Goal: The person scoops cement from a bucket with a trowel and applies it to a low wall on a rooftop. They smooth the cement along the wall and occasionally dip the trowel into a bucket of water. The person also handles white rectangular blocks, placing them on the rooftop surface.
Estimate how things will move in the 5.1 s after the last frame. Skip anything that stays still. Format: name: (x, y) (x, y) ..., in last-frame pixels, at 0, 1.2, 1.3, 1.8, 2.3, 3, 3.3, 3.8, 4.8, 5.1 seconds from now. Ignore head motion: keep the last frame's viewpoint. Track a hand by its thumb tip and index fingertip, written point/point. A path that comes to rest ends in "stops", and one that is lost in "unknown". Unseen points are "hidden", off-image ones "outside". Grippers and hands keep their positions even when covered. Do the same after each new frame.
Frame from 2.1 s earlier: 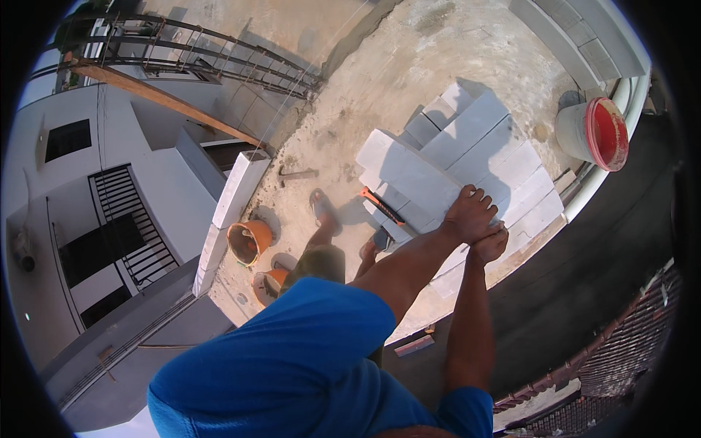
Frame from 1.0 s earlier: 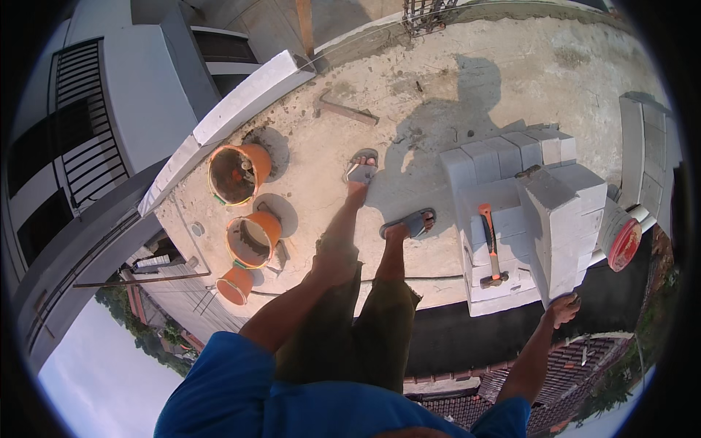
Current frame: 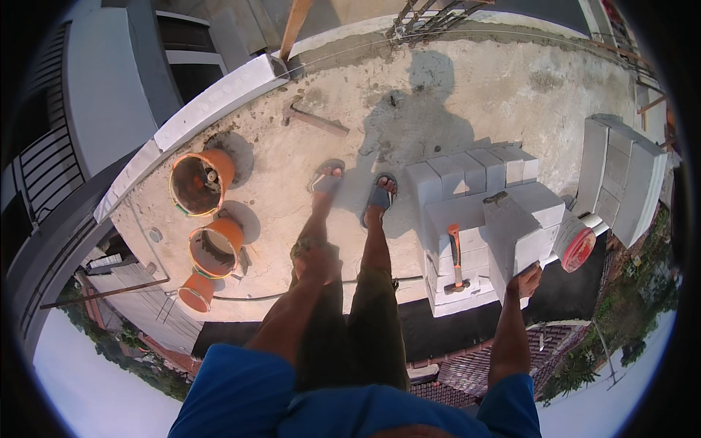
white rectangular block: (513, 241) (504, 232) (504, 232) (503, 235) (509, 240) (517, 254) (511, 256) stops
left hand: (340, 262)/(322, 251) (344, 258)/(324, 248) (343, 257)/(323, 249) (317, 255)/(302, 245) (500, 179)/(503, 167) (525, 244)/(521, 239) (521, 237)/(517, 231) stops
right hand: (533, 260)/(536, 259) (529, 259)/(530, 260) (528, 260)/(529, 260) (524, 258)/(526, 258) (520, 253)/(526, 253) (515, 255)/(520, 253) (513, 250)/(518, 247) stops

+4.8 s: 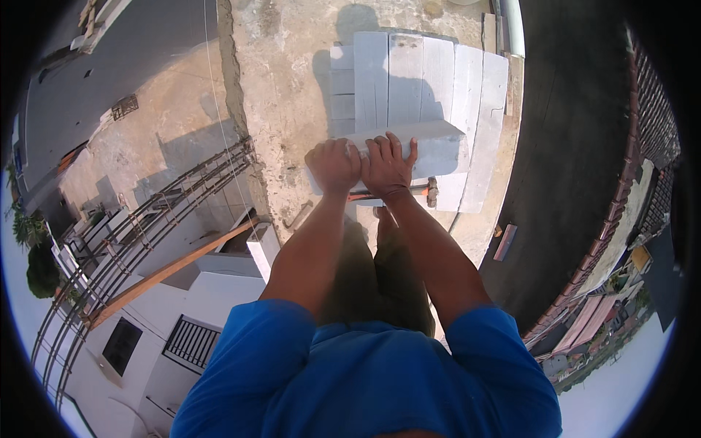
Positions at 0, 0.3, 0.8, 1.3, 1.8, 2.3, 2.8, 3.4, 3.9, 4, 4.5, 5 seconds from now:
white rectangular block: (386, 155) (381, 160) (380, 160) (361, 162) (353, 165) (383, 155) (383, 154) (396, 149) (396, 153) (385, 157) (395, 162) (395, 163)
machete with wooden handle: hidden hidden hidden hidden hidden hidden hidden hidden (480, 87) (520, 172) (487, 181) (476, 159)
left hand: (351, 145)/(346, 144) (355, 144)/(349, 145) (360, 143)/(353, 144) (366, 141)/(361, 141) (369, 142)/(367, 141) (362, 141)/(360, 145) (360, 150)/(354, 148) (357, 151)/(345, 143) (354, 143)/(345, 140) (356, 137)/(348, 136) (425, 134)/(414, 129) (427, 136)/(413, 129)
right hand: (366, 158)/(371, 143) (371, 155)/(374, 141) (373, 153)/(377, 137) (381, 147)/(387, 131) (385, 146)/(391, 130) (378, 153)/(382, 136) (326, 106)/(326, 98) outside (451, 89)/(452, 77) (481, 165)/(485, 164) (459, 208)/(466, 202) (452, 195)/(457, 192)

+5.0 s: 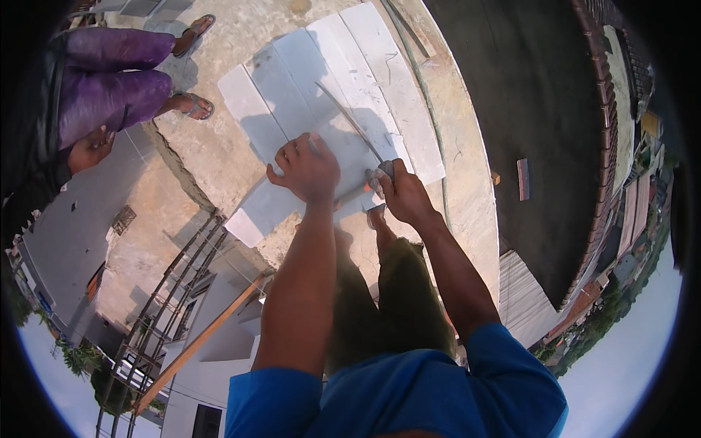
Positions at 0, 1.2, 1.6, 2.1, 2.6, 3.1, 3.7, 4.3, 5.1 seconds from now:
white rectangular block: (301, 181) (312, 169) (308, 172) (306, 173) (306, 175) (304, 171) (305, 175) (302, 173) (306, 168)
machete with wooden handle: (361, 131) (368, 109) (363, 125) (361, 126) (357, 119) (370, 116) (359, 122) (355, 116) (357, 107)
right hand: (381, 179)/(390, 171) (383, 161)/(392, 158) (380, 166)/(388, 162) (381, 170)/(387, 165) (377, 159)/(385, 157) (382, 156)/(387, 152) (382, 156)/(390, 158) (385, 147)/(389, 147) (383, 140)/(388, 140)

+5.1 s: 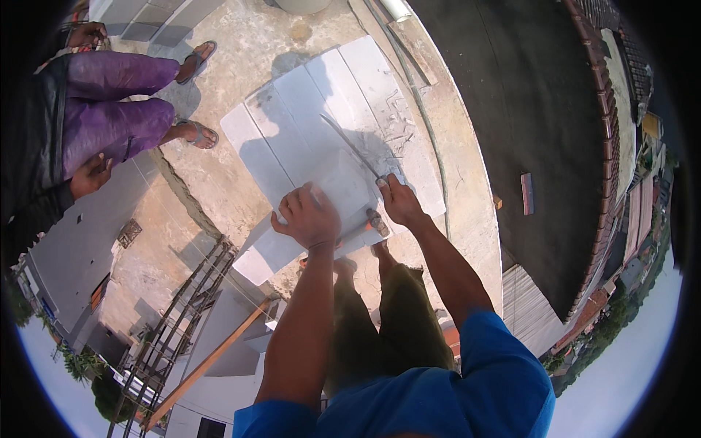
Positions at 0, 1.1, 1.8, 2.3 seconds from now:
left hand: (316, 181)/(308, 177) (307, 189)/(297, 190) (315, 182)/(305, 180) (311, 182)/(300, 178)
right hand: (384, 180)/(389, 179) (374, 188)/(380, 188) (382, 192)/(390, 193) (380, 189)/(388, 193)

